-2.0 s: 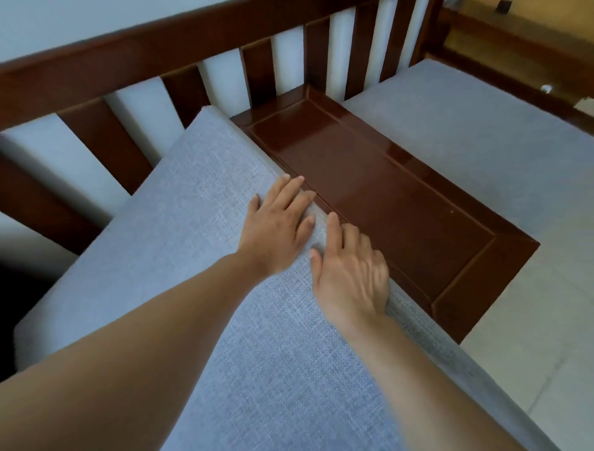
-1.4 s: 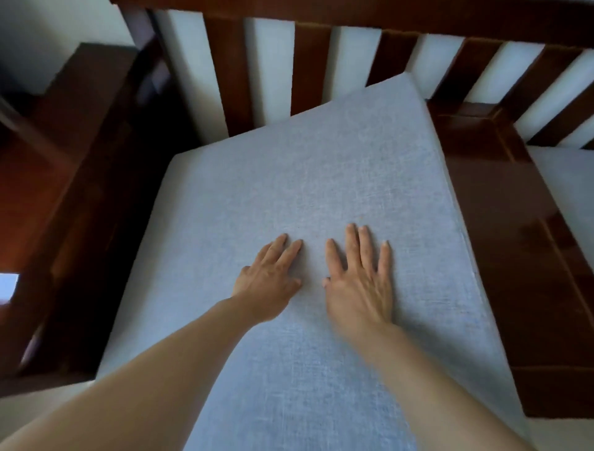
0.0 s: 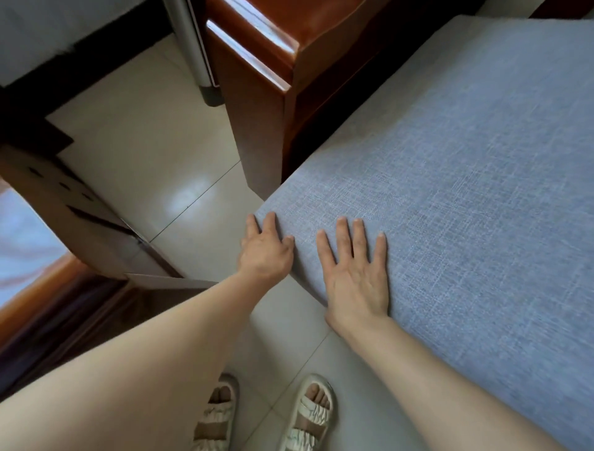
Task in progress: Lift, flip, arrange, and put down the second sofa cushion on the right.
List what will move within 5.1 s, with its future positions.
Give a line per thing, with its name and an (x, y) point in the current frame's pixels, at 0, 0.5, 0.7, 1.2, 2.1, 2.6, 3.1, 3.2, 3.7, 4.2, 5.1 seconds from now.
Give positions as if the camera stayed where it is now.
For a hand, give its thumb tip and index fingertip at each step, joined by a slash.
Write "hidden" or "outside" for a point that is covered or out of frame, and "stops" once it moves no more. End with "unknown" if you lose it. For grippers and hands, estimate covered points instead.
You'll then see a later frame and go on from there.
blue-gray fabric sofa cushion: (483, 214) (441, 206) (430, 200) (434, 199) (437, 210) (435, 205) (431, 201) (423, 210) (431, 203) (496, 215) (479, 206)
left hand: (287, 233)/(272, 215) (242, 235)/(249, 228) (240, 232)/(245, 229) (244, 228)/(248, 227) (248, 235)/(259, 229) (243, 228)/(248, 228) (230, 222)/(237, 222) (225, 235)/(231, 235) (232, 215)/(243, 187) (349, 261)/(377, 223) (363, 296)/(442, 284)
right hand: (330, 288)/(323, 220) (297, 257)/(287, 210) (292, 249)/(282, 206) (291, 250)/(283, 205) (293, 253)/(285, 209) (290, 252)/(283, 206) (279, 244)/(275, 200) (271, 257)/(267, 214) (305, 256)/(302, 214) (363, 300)/(389, 247) (434, 358)/(454, 311)

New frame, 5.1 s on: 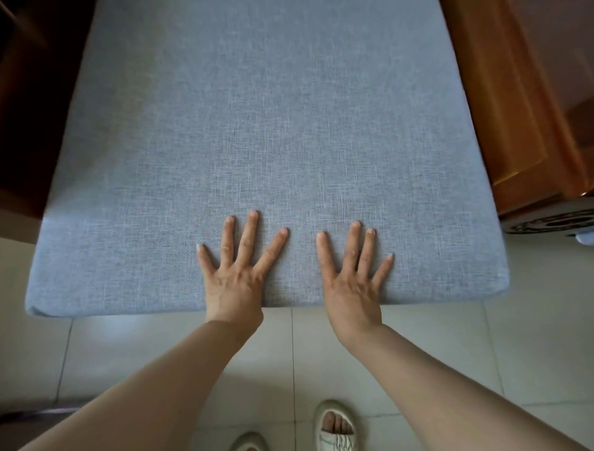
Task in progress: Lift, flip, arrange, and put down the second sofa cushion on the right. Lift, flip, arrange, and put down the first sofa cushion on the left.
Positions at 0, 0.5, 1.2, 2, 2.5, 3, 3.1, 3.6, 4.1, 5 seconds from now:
blue-gray fabric sofa cushion: (267, 130) (279, 87) outside stops
left hand: (244, 288)/(280, 226) (250, 229)/(281, 155) (249, 251)/(248, 140) unknown
right hand: (340, 285)/(324, 234) (353, 220)/(318, 158) (329, 252)/(333, 155) unknown

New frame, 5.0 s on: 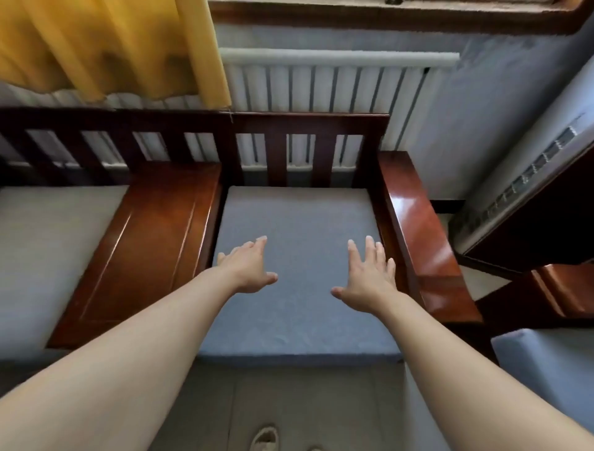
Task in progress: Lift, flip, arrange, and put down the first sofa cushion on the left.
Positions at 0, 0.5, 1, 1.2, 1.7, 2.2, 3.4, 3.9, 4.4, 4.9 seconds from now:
blue-gray fabric sofa cushion: (299, 260) (299, 260) (299, 260) (301, 269) (299, 270) (297, 269) (301, 276) (301, 276) (302, 270) (298, 270)
left hand: (277, 271)/(263, 231) (283, 340)/(275, 305) (289, 358)/(293, 319) (281, 350)/(289, 329) (283, 353)/(288, 348) (284, 340)/(287, 337) (282, 375)/(288, 375) (280, 377)/(286, 374) (285, 374)/(289, 373) (285, 388)/(290, 387)
right hand: (332, 283)/(352, 236) (325, 350)/(326, 299) (324, 358)/(321, 320) (327, 341)/(323, 327) (327, 340)/(322, 342) (331, 355)/(325, 352) (328, 375)/(322, 378) (322, 374)/(320, 371) (326, 377)/(320, 376) (326, 389)/(321, 391)

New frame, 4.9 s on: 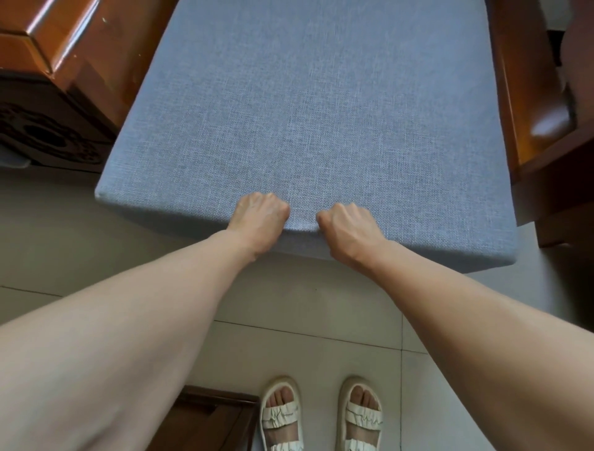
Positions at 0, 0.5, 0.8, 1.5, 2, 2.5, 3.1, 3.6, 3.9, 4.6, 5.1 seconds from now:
blue-gray fabric sofa cushion: (320, 102) (317, 142) (320, 119) (306, 134) stops
left hand: (265, 208)/(275, 212) (253, 258)/(265, 259) (258, 238)/(267, 223) outside outside outside (423, 3)/outside (287, 70)/(265, 56) (198, 81)/(175, 53) (256, 172)/(236, 149) (432, 231)/(410, 198)
right hand: (342, 221)/(330, 224) (335, 274)/(320, 275) (322, 232)/(320, 209) outside outside outside (462, 4)/outside (333, 69)/(339, 41) (218, 45)/(219, 6) (289, 186)/(290, 148) (452, 255)/(448, 214)

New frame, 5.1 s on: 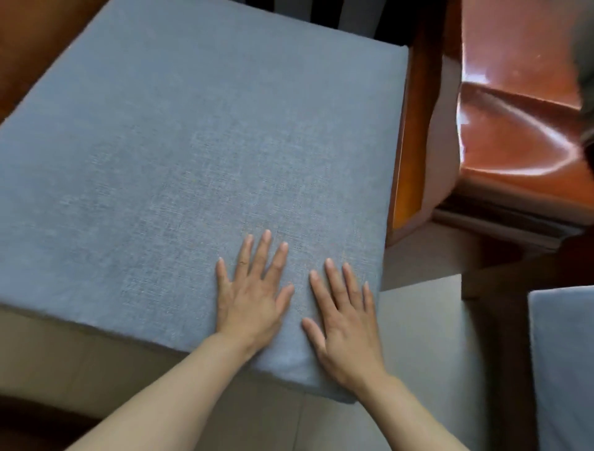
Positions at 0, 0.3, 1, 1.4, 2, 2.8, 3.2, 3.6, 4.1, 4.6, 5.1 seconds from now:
blue-gray fabric sofa cushion: (209, 167) (209, 167) (209, 167) (209, 167) (220, 192) (204, 195) (199, 193) (198, 190) (200, 174) (197, 159) (204, 146)
left hand: (290, 289)/(282, 249) (302, 313)/(298, 265) (308, 323)/(299, 277) (309, 327)/(297, 279) (339, 381)/(327, 338) (334, 374)/(357, 368) (327, 349)/(347, 341) (327, 357)/(350, 346) (352, 379)/(370, 369) (366, 390)/(384, 384) (387, 390)/(405, 383)
right hand: (304, 317)/(314, 271) (328, 337)/(328, 289) (319, 331)/(320, 286) (323, 348)/(318, 300) (355, 372)/(333, 336) (334, 327)/(355, 329) (339, 320)/(370, 331) (339, 317)/(363, 322) (345, 320)/(385, 321) (364, 303)/(414, 320) (390, 290)/(424, 285)

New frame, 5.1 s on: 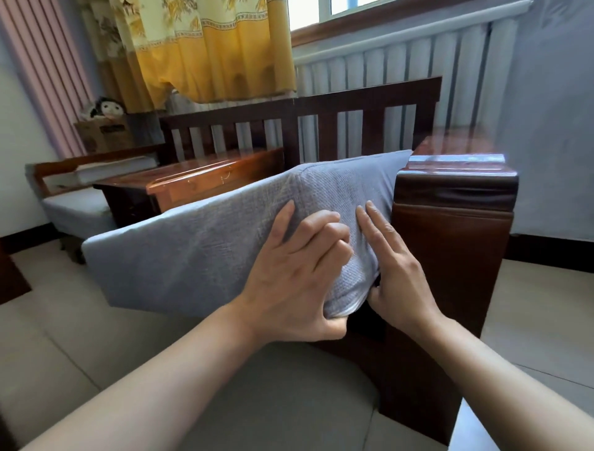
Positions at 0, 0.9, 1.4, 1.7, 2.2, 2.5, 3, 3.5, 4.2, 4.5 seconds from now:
blue-gray fabric sofa cushion: (265, 219) (236, 100) outside (110, 7) (112, 23) (114, 11) (91, 2) (107, 2) (181, 12) (184, 21)
left hand: (343, 307)/(339, 253) (241, 127)/(226, 76) outside outside outside outside/(35, 5) (30, 5)/(35, 13) (62, 5)/(66, 17) (136, 14)/(132, 22) (153, 17)/(147, 29)
right hand: (371, 269)/(361, 205) (280, 60)/(265, 52) outside outside outside/(62, 8) outside/(60, 6) outside outside/(96, 8) (151, 7)/(174, 10) (174, 13)/(204, 14)

